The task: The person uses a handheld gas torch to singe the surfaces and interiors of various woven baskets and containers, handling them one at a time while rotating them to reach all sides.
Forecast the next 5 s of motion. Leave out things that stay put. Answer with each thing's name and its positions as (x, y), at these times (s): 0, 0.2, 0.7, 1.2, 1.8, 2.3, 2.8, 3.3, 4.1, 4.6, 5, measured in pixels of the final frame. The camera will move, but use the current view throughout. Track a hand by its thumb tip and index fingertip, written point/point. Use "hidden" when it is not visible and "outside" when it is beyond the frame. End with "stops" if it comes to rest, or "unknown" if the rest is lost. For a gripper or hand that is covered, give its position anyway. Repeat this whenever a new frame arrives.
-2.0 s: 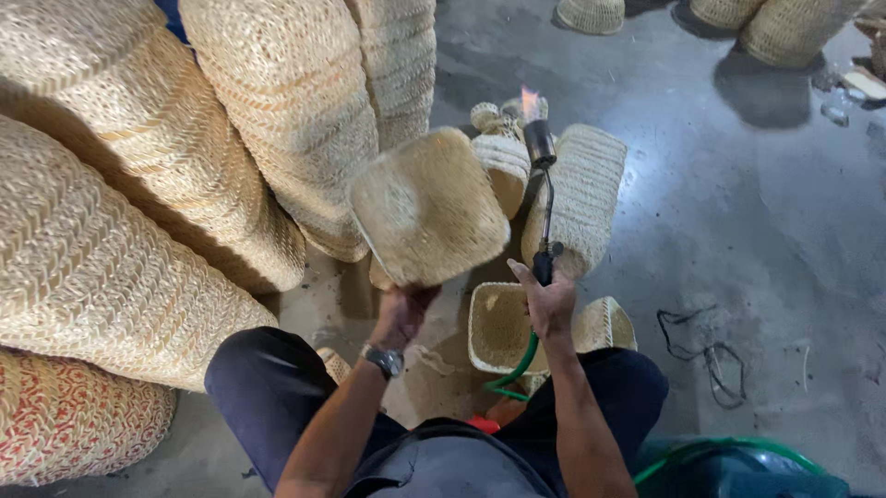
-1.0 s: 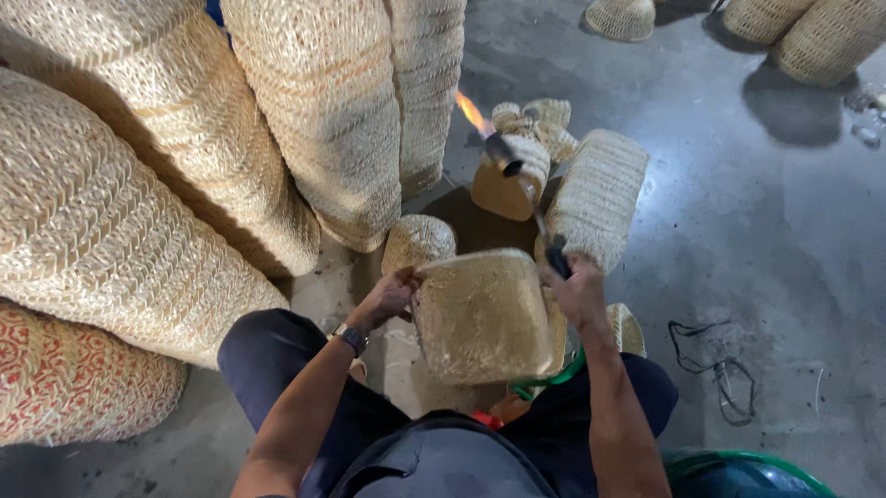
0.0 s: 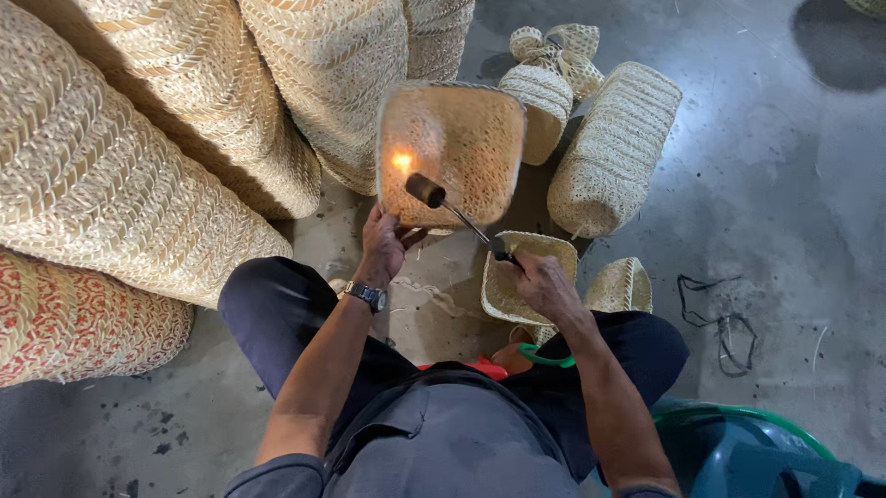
gas torch with green hose: (468, 223) (483, 204) (513, 210) (527, 190) (534, 178) (514, 165) (537, 192) (525, 189) (576, 196) (580, 206) (553, 210)
square woven basket with loop: (450, 155) (442, 147) (401, 118) (393, 116) (415, 135) (439, 152) (441, 151) (439, 160) (440, 221) (430, 221) (434, 200)
left hand: (397, 209)/(397, 192) (392, 208)/(390, 188) (367, 191)/(357, 169) (364, 194)/(357, 174) (376, 201)/(372, 181) (387, 203)/(389, 190) (388, 200)/(392, 185) (381, 197)/(381, 188) (395, 191)/(404, 172) (435, 201)/(428, 188) (418, 200)/(422, 198)
right hand: (508, 261)/(517, 262) (511, 251)/(520, 252) (543, 266)/(556, 274) (552, 246)/(566, 258) (556, 235)/(568, 250) (539, 226)/(545, 240) (554, 246)/(563, 268) (543, 254)/(542, 267) (589, 261)/(579, 284) (591, 273)/(580, 296) (574, 266)/(572, 287)

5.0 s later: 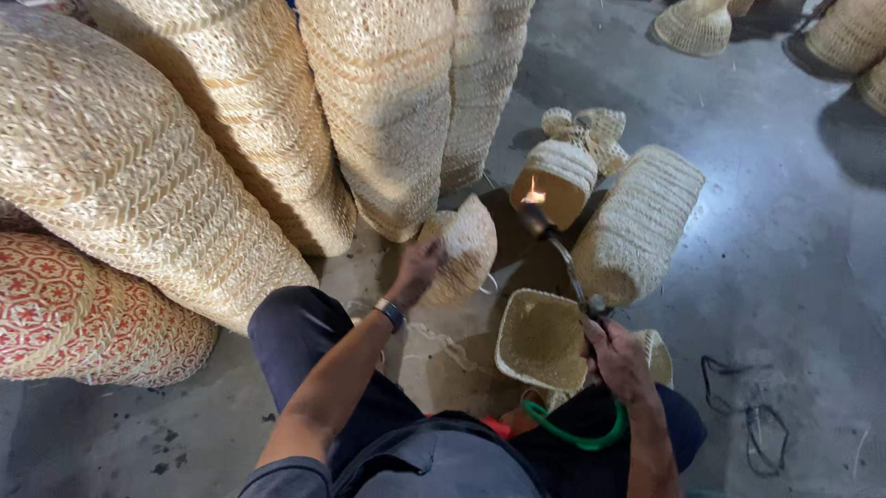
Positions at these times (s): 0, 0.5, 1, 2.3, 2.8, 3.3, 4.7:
gas torch with green hose: (570, 270) (551, 266) (569, 251) (570, 247) (557, 251) (543, 276) (549, 234)
square woven basket with loop: (458, 250) (421, 234) (398, 214) (395, 189) (408, 180) (401, 168) (436, 206)
left hand: (443, 249)/(447, 248) (363, 198)/(363, 217) (314, 186)/(326, 187) (306, 189)/(337, 176) (324, 199)/(348, 185) (324, 197)/(347, 181) (385, 215)/(394, 215)
right hand: (589, 325)/(586, 345) (604, 314)/(610, 342) (623, 301)/(622, 325) (618, 300)/(616, 324) (602, 303)/(603, 331) (585, 323)/(590, 348) (583, 282)/(590, 311)

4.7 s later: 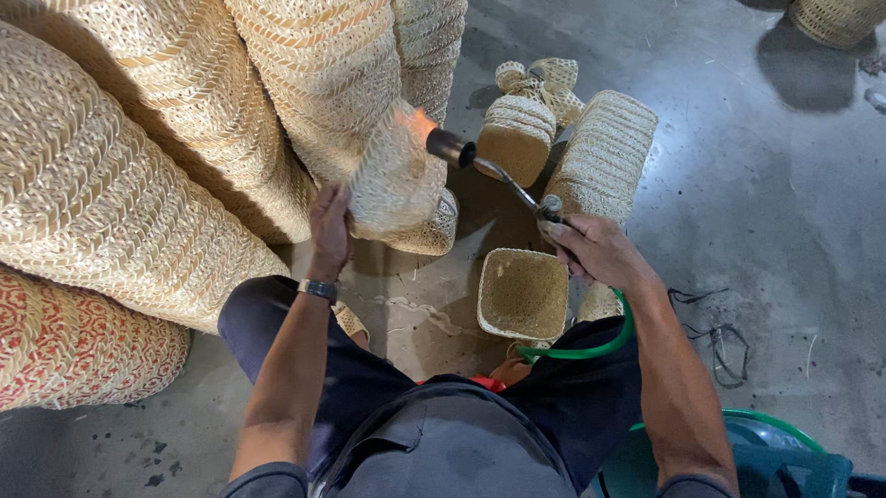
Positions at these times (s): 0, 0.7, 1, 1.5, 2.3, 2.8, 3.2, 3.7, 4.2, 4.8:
gas torch with green hose: (512, 185) (493, 215) (505, 221) (484, 207) (516, 199) (530, 200) (515, 229) (557, 175) (612, 173) (592, 151)
square woven basket with loop: (396, 173) (382, 175) (379, 177) (371, 177) (353, 149) (360, 156) (368, 141) (419, 198) (456, 250) (410, 198)
left hand: (343, 189)/(354, 188) (361, 200)/(363, 193) (339, 202)/(345, 194) (322, 218)/(331, 205) (284, 207)/(295, 189) (284, 205)/(296, 187) (299, 189)/(306, 177) (360, 218)/(369, 211) (391, 249)/(401, 247) (360, 219)/(371, 210)
right hand: (551, 230)/(561, 258) (542, 255)/(554, 274) (549, 266)/(560, 281) (533, 253)/(534, 263) (556, 251)/(566, 275) (573, 244)/(574, 264) (565, 268)/(575, 293) (590, 233)/(581, 242) (617, 208)/(611, 229) (597, 184)/(592, 200)

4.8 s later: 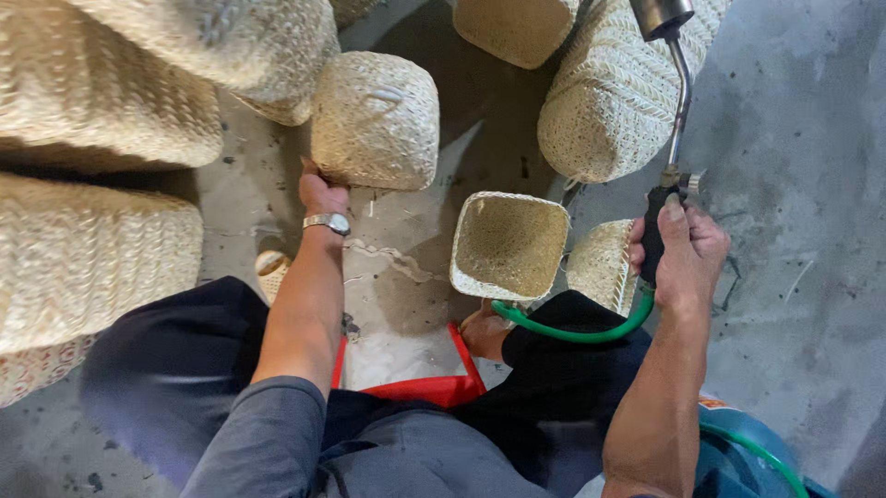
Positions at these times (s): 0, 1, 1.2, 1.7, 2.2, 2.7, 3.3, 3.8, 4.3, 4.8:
gas torch with green hose: (678, 131) (655, 114) (654, 113) (666, 139) (688, 152) (684, 178) (642, 220) (358, 353) (377, 351) (463, 317)
square woven basket with loop: (375, 120) (389, 54) (401, 70) stops
square woven basket: (509, 246) (509, 246) (509, 246) (495, 256) (440, 240) (434, 284) (408, 207) (361, 134) (354, 141) (333, 154)
left hand: (304, 152)/(319, 137) (384, 77)/(339, 67) (417, 117)/(378, 93) (462, 305)/(457, 303) (423, 310)/(421, 303) (389, 288)/(382, 286) (355, 258)/(360, 240) (272, 258)/(267, 220) (273, 260)/(276, 230) (256, 278)/(256, 246)
right hand: (672, 200)/(653, 217) (649, 190)/(632, 208) (648, 187)/(631, 206) (655, 206)/(635, 232) (677, 217)/(658, 244) (669, 242)/(651, 274) (626, 297)/(617, 318) (441, 449)/(449, 404) (431, 454)/(450, 416) (497, 422)/(511, 396)

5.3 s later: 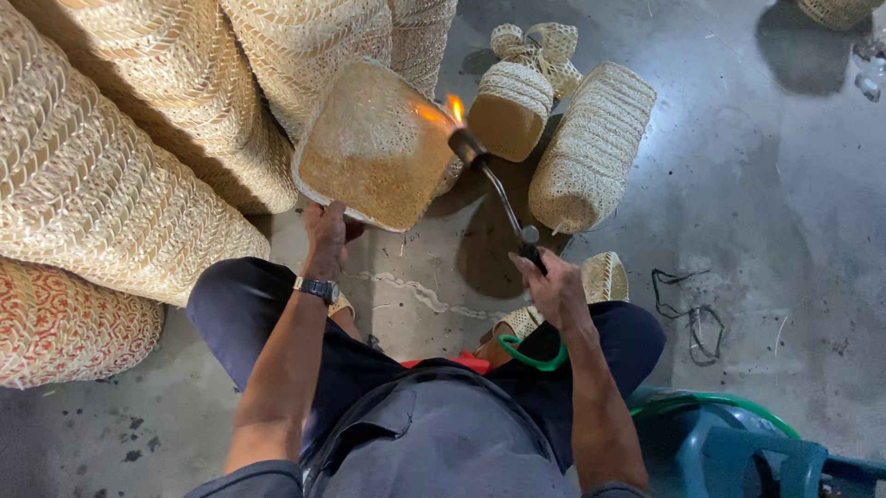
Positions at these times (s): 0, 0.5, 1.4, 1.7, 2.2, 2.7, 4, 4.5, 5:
gas torch with green hose: (501, 198) (489, 179) (479, 186) (466, 229) (503, 158) (546, 146) (416, 198) (460, 184) (470, 186)
square woven basket: (375, 145) (383, 153) (373, 145) (354, 138) (402, 170) (456, 215) (412, 187) (401, 187) (399, 187)
left hand: (344, 204)/(342, 190) (347, 205)/(345, 195) (355, 207)/(346, 193) (350, 207)/(333, 192) (388, 233)/(396, 225) (373, 235)/(347, 221) (378, 247)/(381, 235) (371, 250)/(370, 233) (370, 247)/(369, 226)
right hand: (515, 257)/(522, 268) (505, 238)/(510, 246) (489, 247)/(494, 255) (488, 278)/(496, 275) (489, 224)/(502, 229) (527, 217)/(542, 219) (458, 252)/(467, 247) (476, 235)/(491, 239) (480, 238)/(494, 241)

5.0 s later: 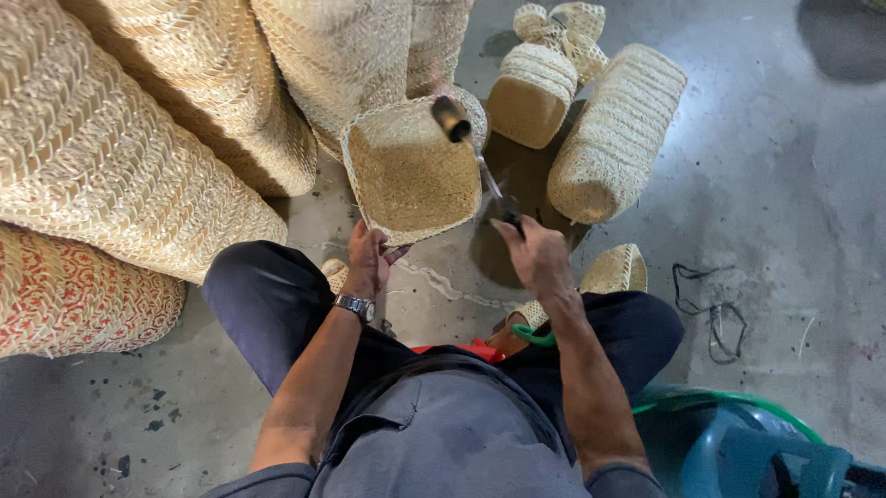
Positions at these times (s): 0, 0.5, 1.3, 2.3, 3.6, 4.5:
gas torch with green hose: (485, 170) (504, 191) (569, 133) (486, 195) (478, 185) (468, 239)
square woven basket: (411, 172) (392, 151) (482, 241) (443, 182) (413, 157) (391, 150)
left hand: (381, 232)/(381, 211) (376, 224)/(369, 198) (409, 238)/(382, 207) (388, 215)/(394, 204) (382, 209)/(368, 194) (369, 207)/(333, 190)
right hand: (494, 224)/(508, 227) (520, 247)/(523, 251) (555, 210)/(572, 218) (503, 249)/(510, 247) (492, 230)/(512, 239) (498, 270)/(515, 274)

